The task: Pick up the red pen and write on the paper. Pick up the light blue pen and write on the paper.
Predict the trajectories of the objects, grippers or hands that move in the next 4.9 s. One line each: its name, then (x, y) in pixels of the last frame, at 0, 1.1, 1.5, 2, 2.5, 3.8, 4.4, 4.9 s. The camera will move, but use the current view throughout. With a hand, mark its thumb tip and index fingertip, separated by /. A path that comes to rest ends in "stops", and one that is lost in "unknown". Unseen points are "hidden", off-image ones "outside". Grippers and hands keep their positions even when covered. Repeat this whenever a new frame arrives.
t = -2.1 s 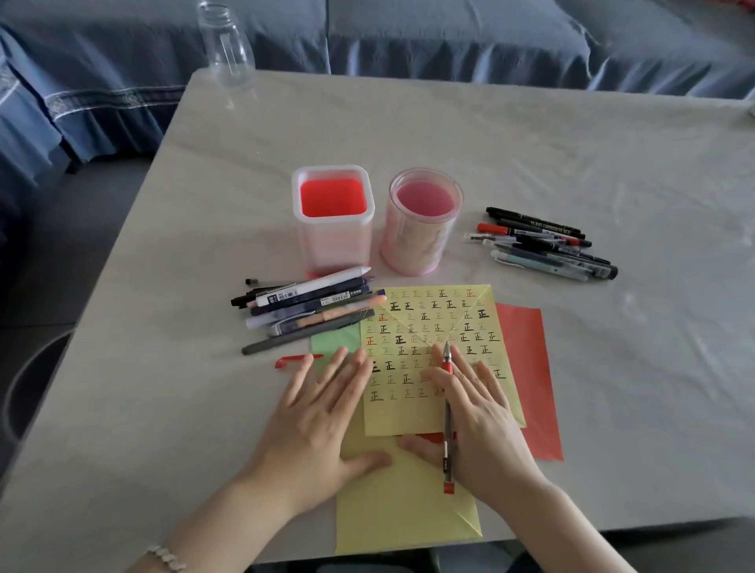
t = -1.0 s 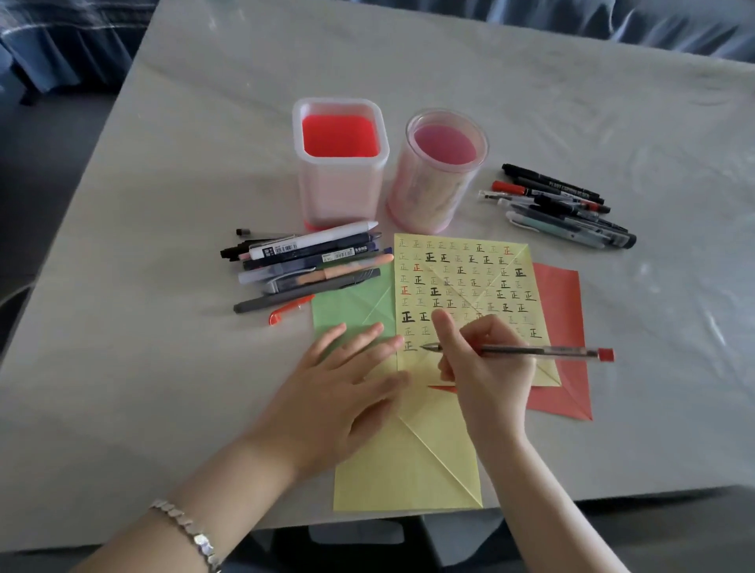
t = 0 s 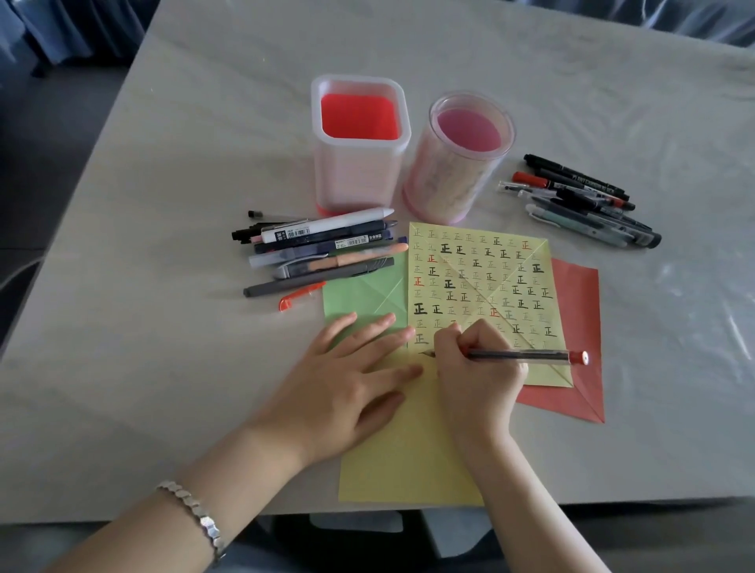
red pen: (510, 354) (506, 352) (529, 358) (566, 332) (632, 327) (686, 291) (399, 231) (360, 238)
red pen cap: (301, 295) (301, 295) (301, 295) (338, 296) (383, 296) (574, 307) hidden hidden
light blue pen: (577, 226) (577, 226) (577, 226) (577, 226) (577, 226) (577, 226) (569, 233) (522, 266)
frosted clear pen cap: (541, 213) (541, 213) (541, 213) (541, 213) (541, 213) (541, 213) (540, 223) (492, 258)
left hand: (402, 390)/(415, 374) (403, 389)/(414, 374) (402, 390)/(416, 374) (312, 307)/(313, 286) (369, 301)/(383, 305) (554, 302)/(560, 327) (337, 244)/(341, 235) (320, 241)/(315, 219)
right hand: (448, 327)/(460, 363) (441, 337)/(460, 365) (464, 328)/(477, 362) (481, 296)/(491, 323) (554, 283)/(529, 308) (578, 268)/(577, 309) (554, 226)/(551, 215) (502, 271)/(497, 252)

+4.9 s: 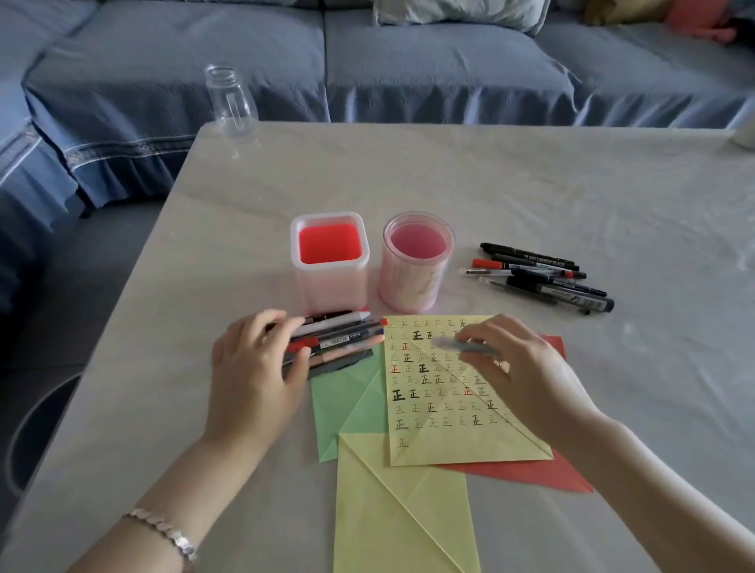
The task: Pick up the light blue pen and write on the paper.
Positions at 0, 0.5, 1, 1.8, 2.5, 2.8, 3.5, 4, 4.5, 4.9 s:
red pen: (334, 340) (346, 404) (360, 403) (299, 319) stops
red pen cap: hidden (289, 430) (274, 371) (259, 309) stops
light blue pen: (478, 347) (425, 347) (499, 390) (501, 388) (473, 415) (524, 409) (519, 420) (485, 440) (476, 440) (478, 440)
frosted clear pen cap: (448, 344) (444, 370) (439, 398) (432, 395) (412, 436) (321, 386) (299, 427) stops
left hand: (302, 346)/(299, 326) (403, 371)/(415, 370) (370, 428)/(362, 392) (389, 371)/(379, 346) (458, 428)/(423, 455) (340, 387)/(326, 388) (399, 484)/(416, 458) stops
right hand: (459, 354)/(452, 339) (437, 365)/(441, 368) (475, 362)/(465, 392) (471, 360)/(464, 392) (444, 397)/(440, 435) (505, 372)/(490, 408) (471, 388)/(485, 423) (446, 414)/(458, 451) (440, 415)/(453, 451) (441, 418)/(457, 451)

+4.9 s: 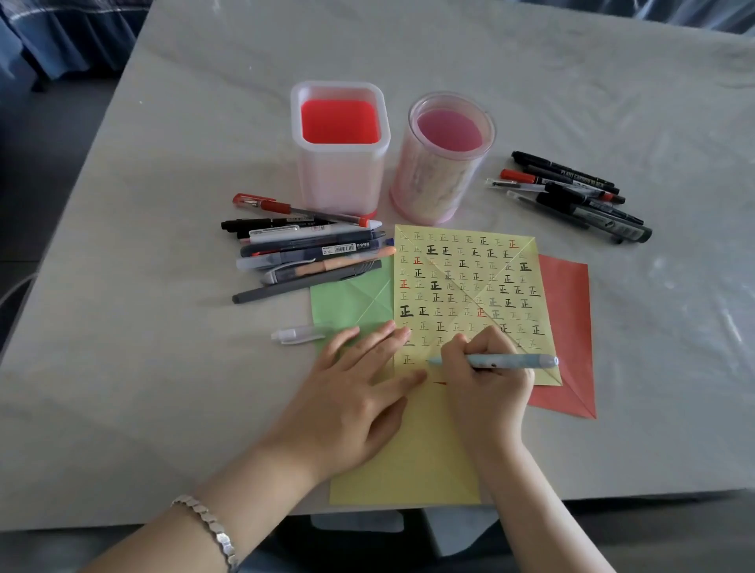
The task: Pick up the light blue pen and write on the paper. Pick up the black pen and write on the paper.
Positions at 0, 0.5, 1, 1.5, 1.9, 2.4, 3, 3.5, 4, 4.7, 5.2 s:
light blue pen: (493, 362) (509, 377) (537, 381) (572, 376) (484, 358) (518, 311) (452, 314) (161, 189) outside hidden hidden
frosted clear pen cap: (297, 336) (297, 336) (297, 336) (297, 336) (298, 339) (348, 309) (362, 319) (82, 210) hidden hidden hidden
black pen with translucent barrel: (556, 211) (556, 211) (556, 211) (556, 211) (556, 211) (556, 211) (556, 211) (556, 211) (556, 211) (556, 211) (575, 217)
left hand: (403, 396)/(420, 376) (401, 395)/(419, 375) (401, 395)/(422, 374) (393, 383)/(412, 355) (298, 338)/(292, 335) (362, 325)/(361, 293) (385, 333)/(395, 310) (93, 198)/(108, 211) outside (405, 306)/(405, 264) (444, 372)/(418, 319)
right hand: (454, 337)/(471, 371) (457, 365)/(459, 369) (491, 368)/(497, 382) (515, 353)/(523, 360) (423, 339)/(436, 341) (544, 268)/(467, 305) (453, 275)/(437, 318) (153, 149)/(146, 196) (51, 270)/(47, 278) (456, 281)/(450, 283) (567, 224)/(551, 201)

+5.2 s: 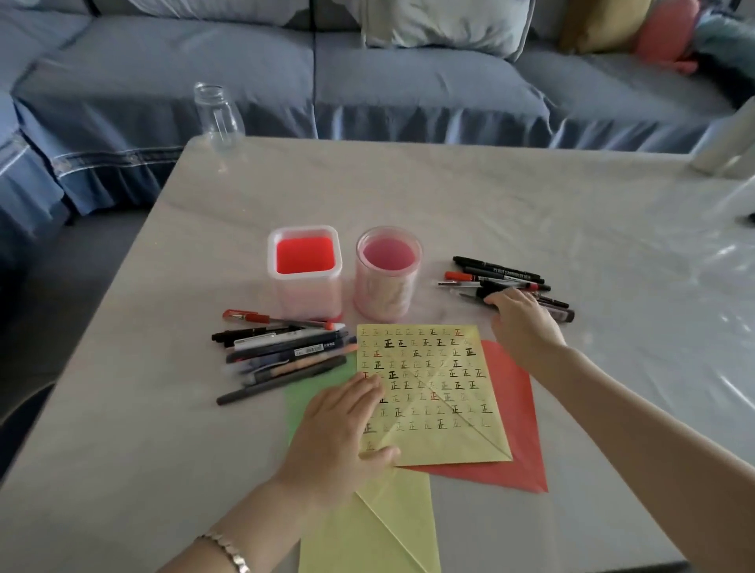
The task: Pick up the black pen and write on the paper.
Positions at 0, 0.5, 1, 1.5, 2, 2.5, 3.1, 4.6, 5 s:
black pen with translucent barrel: (507, 306) (444, 347) (431, 354) (451, 384) (501, 417) (488, 431) (436, 437) stops
slim transparent pen cap: hidden (411, 347) (393, 379) (363, 381) (333, 383) (305, 385) stops
left hand: (401, 456)/(382, 406) (416, 391)/(396, 331) (406, 377)/(417, 381) (410, 403)/(418, 422) (327, 399)/(331, 390) (370, 454)/(370, 414) stops
right hand: (500, 312)/(487, 294) (446, 348)/(441, 342) (425, 336)/(423, 355) (421, 354)/(422, 404) (477, 381)/(448, 393) (440, 393)/(441, 430) (411, 407)/(419, 449) (403, 414)/(414, 449) (407, 416)/(418, 450)

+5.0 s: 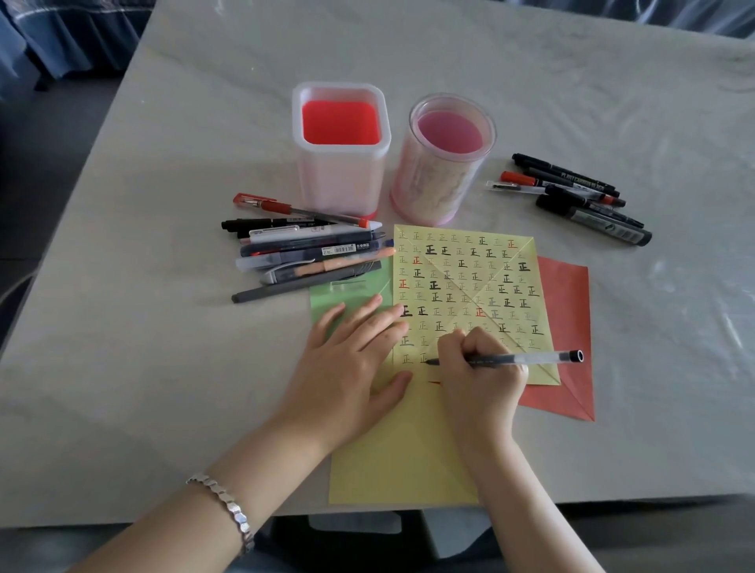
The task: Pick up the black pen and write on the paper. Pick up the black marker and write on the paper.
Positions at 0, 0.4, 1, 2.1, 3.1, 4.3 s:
black pen with translucent barrel: (504, 359) (527, 361) (569, 325) (586, 296) (390, 245) (358, 318)
slim transparent pen cap: (350, 285) (350, 285) hidden (467, 295) hidden (315, 332)
slim black marker: (595, 207) (595, 207) (595, 207) (595, 207) (593, 206) (522, 294)
left hand: (409, 369)/(405, 327) (413, 361)/(404, 328) (346, 313)/(346, 301) (472, 298)/(483, 292) (347, 254)/(348, 248) (485, 305)/(508, 286)
right hand: (453, 332)/(468, 369) (472, 321)/(479, 370) (497, 285)/(498, 322) (553, 244)/(501, 296) (572, 196)/(569, 177) (467, 264)/(473, 296)

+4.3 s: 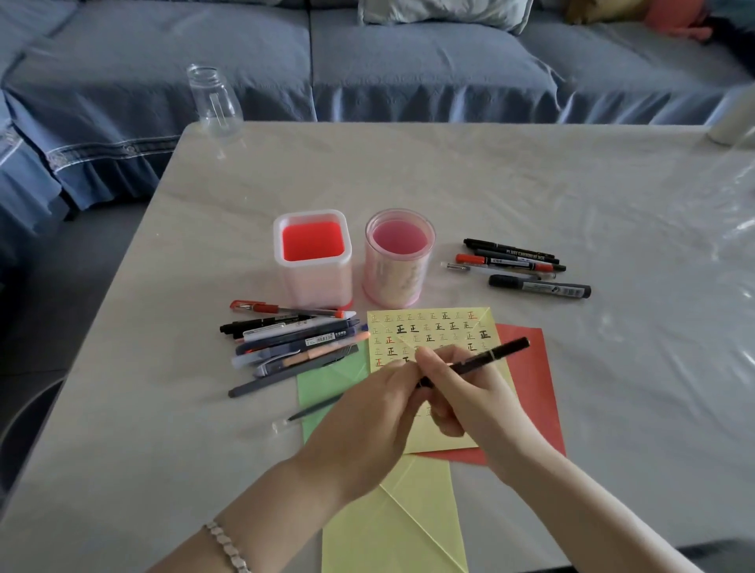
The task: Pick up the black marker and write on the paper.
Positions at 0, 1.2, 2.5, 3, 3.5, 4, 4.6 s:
black pen with translucent barrel: (330, 402) (300, 383) stops
slim transparent pen cap: (291, 419) (249, 401) stops
slim black marker: (466, 365) (534, 398) (488, 426) (490, 426) (490, 426) (488, 425) (526, 426)
black marker cap: hidden (360, 396) (338, 402) stops
left hand: (433, 379)/(454, 359) (359, 404)/(366, 390) (399, 471)/(415, 449) (398, 472)/(414, 450) (398, 472)/(414, 450) (397, 470)/(413, 449) (380, 454)/(395, 423)
right hand: (417, 345)/(428, 371) (506, 366)/(522, 403) (440, 394)/(455, 436) (446, 396)/(457, 435) (445, 401)/(459, 437) (440, 403)/(458, 439) (471, 386)/(474, 427)

